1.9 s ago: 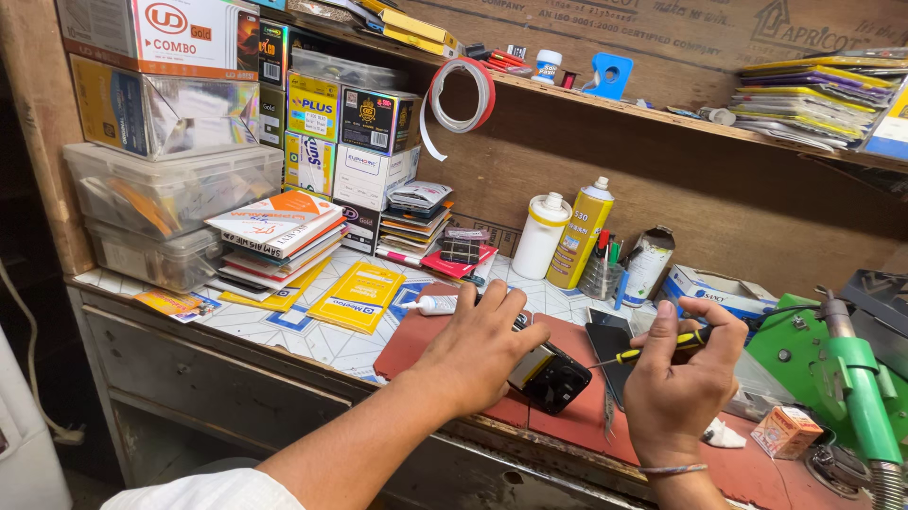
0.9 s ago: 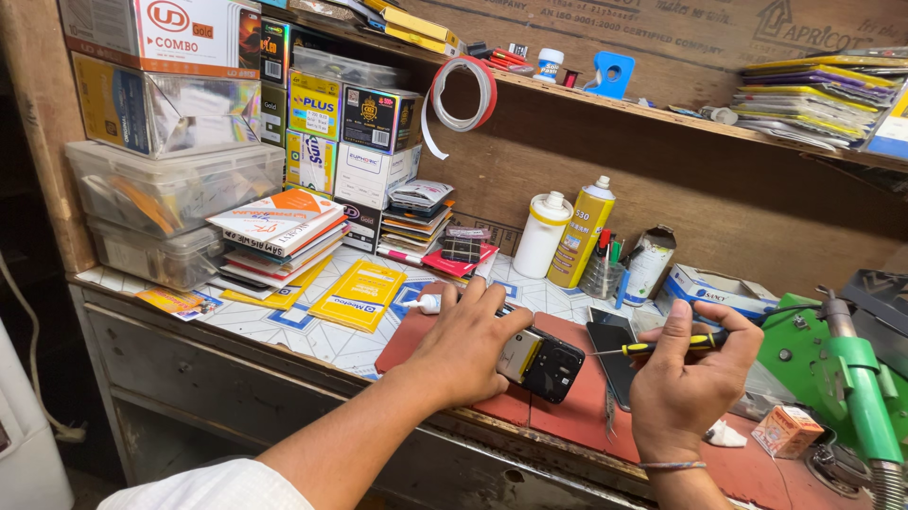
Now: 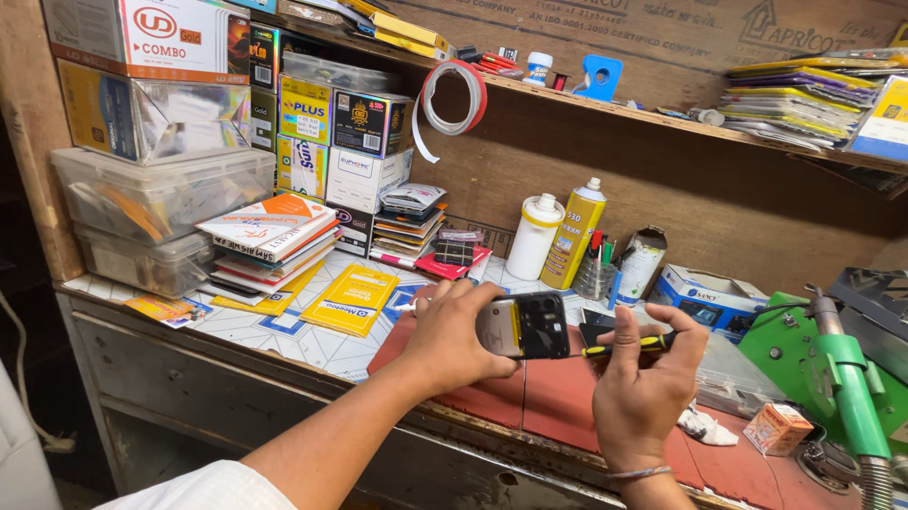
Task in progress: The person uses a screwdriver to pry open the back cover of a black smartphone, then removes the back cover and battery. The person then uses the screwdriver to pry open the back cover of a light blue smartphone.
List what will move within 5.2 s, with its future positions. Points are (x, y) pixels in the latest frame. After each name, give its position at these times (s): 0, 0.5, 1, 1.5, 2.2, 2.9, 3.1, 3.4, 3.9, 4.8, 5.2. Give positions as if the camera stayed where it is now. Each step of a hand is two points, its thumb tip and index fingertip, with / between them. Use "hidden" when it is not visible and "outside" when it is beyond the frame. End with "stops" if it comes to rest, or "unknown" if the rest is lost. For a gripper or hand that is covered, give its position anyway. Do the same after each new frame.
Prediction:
black smartphone: (508, 327) (481, 321) (493, 328) (489, 322) (498, 320) (521, 341) (520, 341) (523, 344) (523, 345) (510, 336) (507, 333)
yellow and black screwdriver: (624, 347) (605, 349) (611, 342) (625, 326) (604, 331) (606, 353) (613, 347) (611, 346) (610, 346) (604, 349) (608, 354)
left hand: (513, 369)/(503, 302) (509, 303)/(495, 311) (496, 317)/(501, 315) (488, 305)/(516, 313) (478, 261)/(497, 305) (537, 334)/(510, 316) (539, 339)/(513, 313) (542, 348)/(519, 318) (540, 347)/(518, 316) (523, 327)/(503, 314) (521, 323)/(497, 315)
right hand: (621, 310)/(651, 312) (624, 332)/(640, 337) (614, 331)/(645, 332) (636, 306)/(671, 304) (611, 311)/(642, 304) (606, 325)/(640, 303) (616, 319)/(653, 302) (614, 318)/(650, 302) (610, 319)/(648, 300) (606, 323)/(635, 307) (613, 328)/(638, 307)

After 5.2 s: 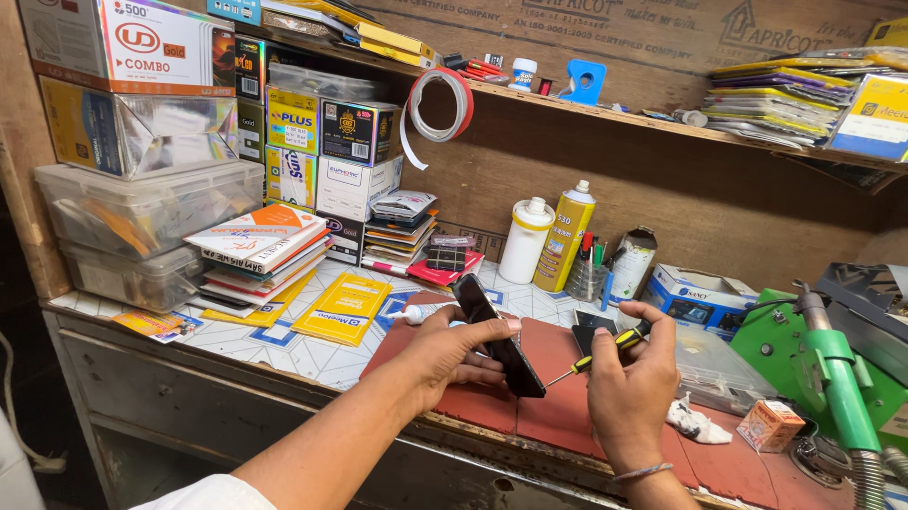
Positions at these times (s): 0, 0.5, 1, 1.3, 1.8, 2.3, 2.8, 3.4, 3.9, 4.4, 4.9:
left hand: (511, 327)/(488, 320) (511, 332)/(453, 283) (510, 331)/(456, 288) (511, 334)/(457, 288) (511, 336)/(454, 286) (512, 336)/(459, 287) (513, 335)/(460, 285) (509, 330)/(457, 294) (508, 330)/(454, 292) (513, 330)/(462, 298) (503, 318)/(494, 309)
right hand: (603, 329)/(627, 307) (602, 328)/(627, 308) (600, 330)/(622, 310) (603, 328)/(627, 309) (602, 327)/(631, 309) (603, 327)/(629, 309) (601, 326)/(630, 308) (601, 330)/(625, 311) (607, 324)/(633, 308) (607, 319)/(635, 307) (615, 319)/(647, 307)

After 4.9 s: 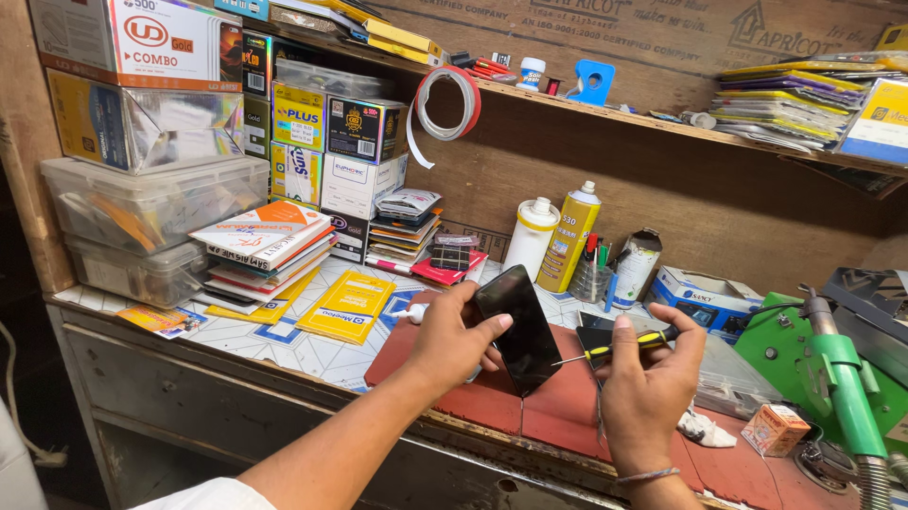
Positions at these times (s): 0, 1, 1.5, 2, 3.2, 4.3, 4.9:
black smartphone: (518, 329) (515, 365) (517, 363) (518, 364) (518, 366) (521, 361) (515, 366)
yellow and black screwdriver: (614, 348) (579, 380) (602, 362) (595, 372) (593, 363) (619, 349) (576, 365)
left hand: (508, 318)/(500, 309) (498, 348)/(492, 337) (499, 347)/(492, 333) (498, 347)/(492, 334) (498, 347)/(488, 337) (496, 349)/(494, 328) (495, 376)/(491, 342)
right hand: (622, 321)/(654, 309) (575, 342)/(586, 320) (598, 330)/(627, 310) (588, 334)/(607, 315) (584, 334)/(611, 312) (612, 323)/(664, 290) (558, 341)/(588, 310)

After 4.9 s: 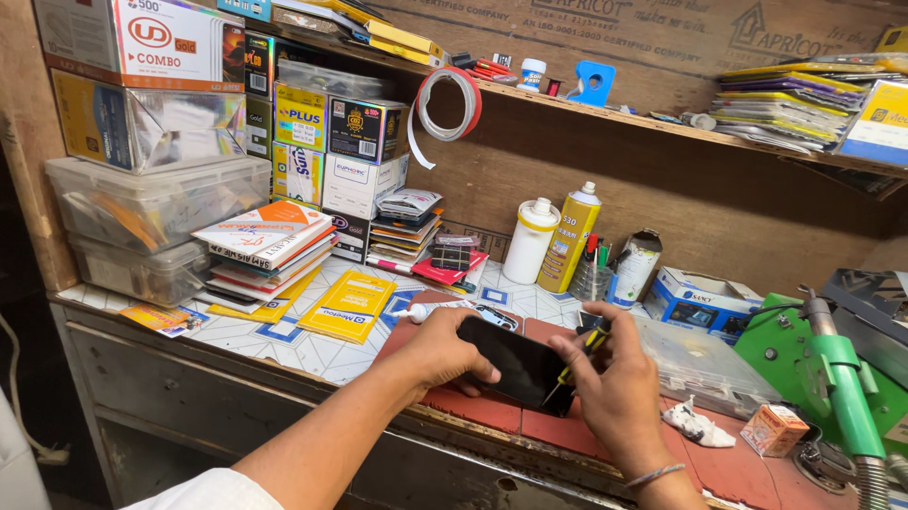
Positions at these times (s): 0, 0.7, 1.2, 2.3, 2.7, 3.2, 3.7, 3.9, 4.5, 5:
yellow and black screwdriver: (575, 364) (564, 371) (564, 370) (560, 377) (560, 381) (560, 384) (563, 386) stops
left hand: (493, 376)/(490, 342) (503, 379)/(496, 353) stops
right hand: (556, 340)/(586, 310) (543, 348)/(571, 329) (545, 346)/(573, 326) (544, 344)/(565, 330) (541, 342)/(570, 334) (541, 342)/(572, 343) (545, 340)/(574, 348) (550, 337)/(578, 349) stops

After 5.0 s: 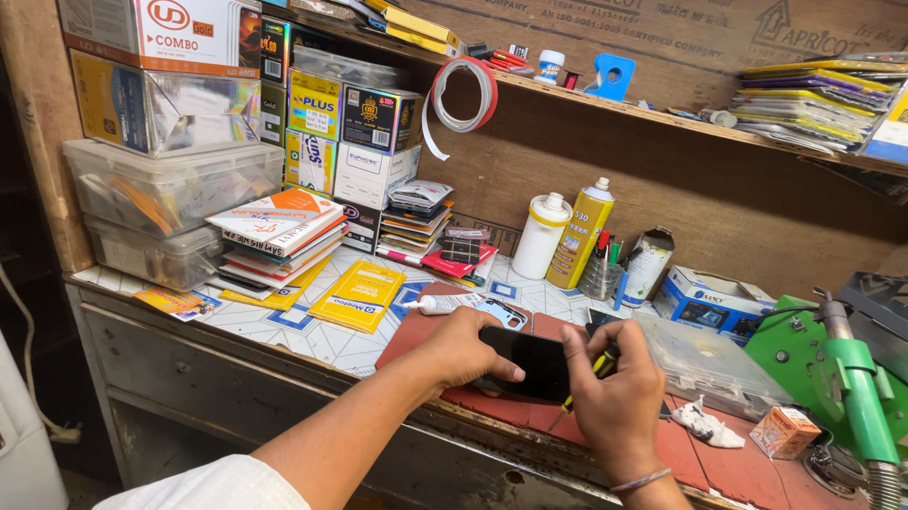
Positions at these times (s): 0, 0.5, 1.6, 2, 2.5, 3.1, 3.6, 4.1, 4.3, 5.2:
black smartphone: (531, 366) (550, 396) (539, 410) stops
yellow and black screwdriver: (582, 390) (663, 362) (628, 369) (617, 371) (613, 369) (606, 366) (600, 360) (607, 362) stops
left hand: (519, 379)/(512, 350) (493, 375)/(510, 369) (508, 442)/(513, 378) (512, 436)/(520, 367) (512, 436)/(522, 364) (506, 429)/(516, 363) stops
right hand: (568, 331)/(596, 351) (696, 303)/(710, 323) (623, 315)/(645, 318) (607, 322)/(631, 320) (609, 322)/(628, 303) (594, 329)/(611, 311) (591, 342)/(603, 306) (604, 344)/(605, 303) (602, 352)/(601, 298) (611, 356)/(610, 302)

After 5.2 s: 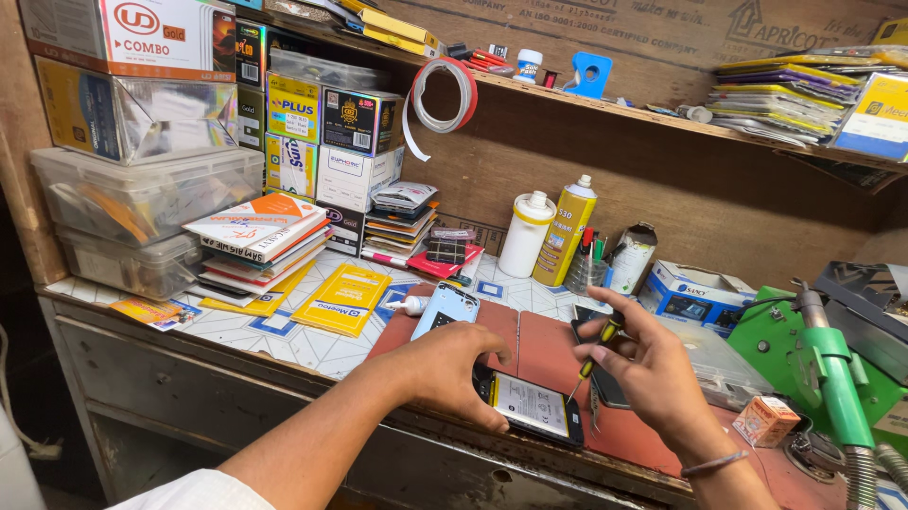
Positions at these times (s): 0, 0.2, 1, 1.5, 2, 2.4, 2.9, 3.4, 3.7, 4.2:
left hand: (494, 432)/(500, 364) (493, 431)/(500, 366) (497, 434)/(501, 365) (520, 430)/(506, 364) (515, 434)/(482, 368) (485, 435)/(480, 370) (483, 403)/(490, 352) (482, 399)/(493, 359) (482, 394)/(496, 357) (479, 380)/(492, 365)
right hand: (594, 352)/(592, 297) (594, 347)/(590, 295) (580, 346)/(587, 299) (583, 341)/(598, 295) (590, 338)/(605, 296) (584, 341)/(614, 295) (596, 347)/(624, 309) (594, 329)/(617, 280) (597, 326)/(616, 280) (592, 342)/(617, 305)

